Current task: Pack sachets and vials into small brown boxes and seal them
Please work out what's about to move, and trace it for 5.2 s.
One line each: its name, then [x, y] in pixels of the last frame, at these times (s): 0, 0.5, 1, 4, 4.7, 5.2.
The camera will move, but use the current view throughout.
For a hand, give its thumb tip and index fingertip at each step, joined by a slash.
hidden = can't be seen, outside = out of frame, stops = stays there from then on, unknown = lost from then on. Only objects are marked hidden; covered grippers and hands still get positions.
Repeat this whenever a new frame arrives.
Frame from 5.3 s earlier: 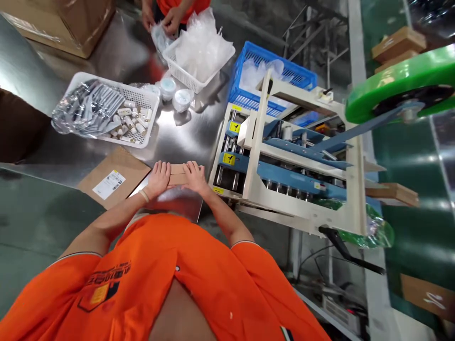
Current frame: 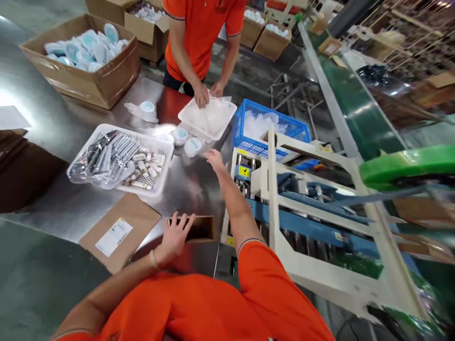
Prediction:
small brown box: [195, 229] [197, 231] [182, 258] [196, 230] [188, 224] [189, 224]
bagged round blue-white item: [193, 147] [191, 179] [188, 225] hidden hidden hidden
left hand: [180, 238]/[194, 217] [185, 239]/[196, 220] [194, 244]/[186, 217] [204, 247]/[197, 235] [181, 223]/[181, 221] [187, 234]/[184, 227]

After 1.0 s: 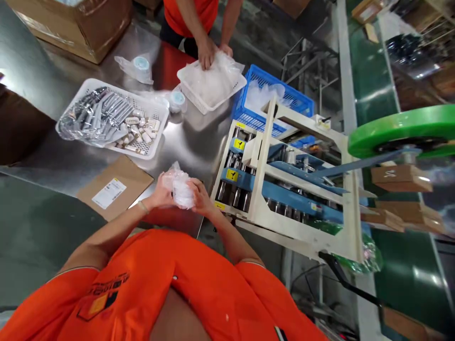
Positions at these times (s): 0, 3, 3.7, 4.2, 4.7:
small brown box: [173, 214] [187, 193] [181, 188] stops
left hand: [185, 204]/[179, 182] [193, 207]/[188, 198] [173, 186]/[174, 185] [178, 196]/[177, 191] [178, 189]/[175, 172]
right hand: [186, 203]/[181, 182] [145, 122]/[141, 125] [179, 185]/[178, 185] [186, 190]/[187, 191] [181, 206]/[184, 179]

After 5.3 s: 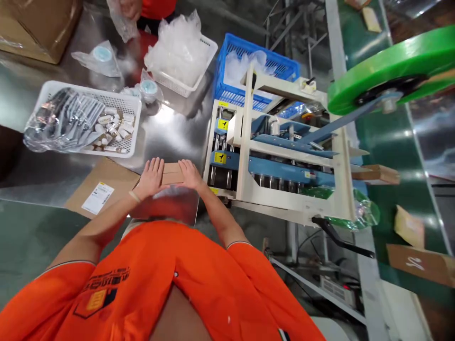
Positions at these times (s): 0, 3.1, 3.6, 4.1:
small brown box: [102, 190] [187, 177] [186, 172] [173, 167]
left hand: [171, 179]/[162, 158] [177, 172]/[171, 163] [182, 165]/[172, 152] unknown
right hand: [174, 184]/[176, 160] [186, 173]/[186, 175] [179, 175]/[191, 154] [175, 181]/[174, 180]

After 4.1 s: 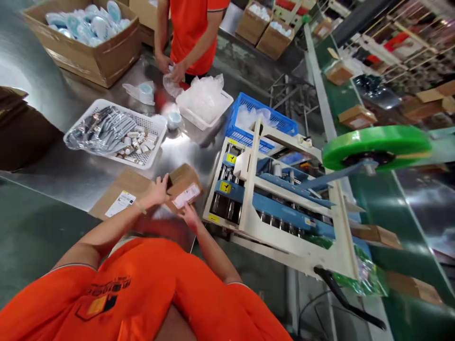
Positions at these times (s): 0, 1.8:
bagged round blue-white item: [173, 120] [167, 160]
right hand: [180, 201]/[178, 200] [175, 172]/[173, 155]

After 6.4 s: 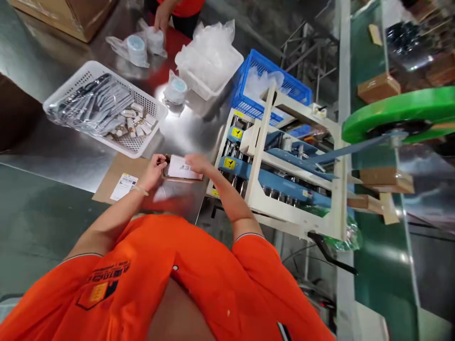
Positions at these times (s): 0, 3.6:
small brown box: [122, 182] [185, 187]
right hand: [186, 162]/[184, 165] [194, 195]/[187, 186]

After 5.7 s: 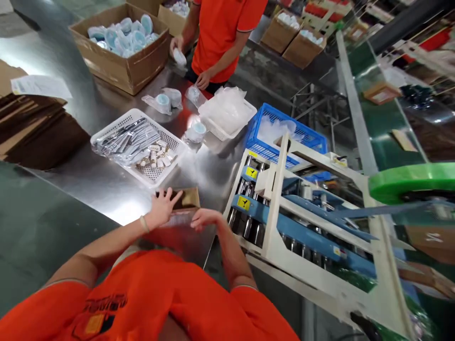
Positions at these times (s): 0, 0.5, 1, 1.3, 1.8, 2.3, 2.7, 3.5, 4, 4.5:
small brown box: [181, 206] [182, 208] [185, 205] [178, 197] [190, 199] [181, 205] [186, 204] [183, 202] stops
bagged round blue-white item: [196, 132] [197, 134] [198, 136] [187, 198] [183, 204] hidden hidden hidden hidden hidden
flat silver-white sachet: hidden hidden hidden hidden hidden hidden hidden [140, 153] [185, 185] [182, 201]
left hand: [174, 211]/[180, 191] [177, 216]/[187, 203] [180, 216]/[184, 196] [185, 217]/[183, 187] [186, 216]/[188, 195] [186, 218]/[189, 213] [185, 218]/[186, 213] unknown

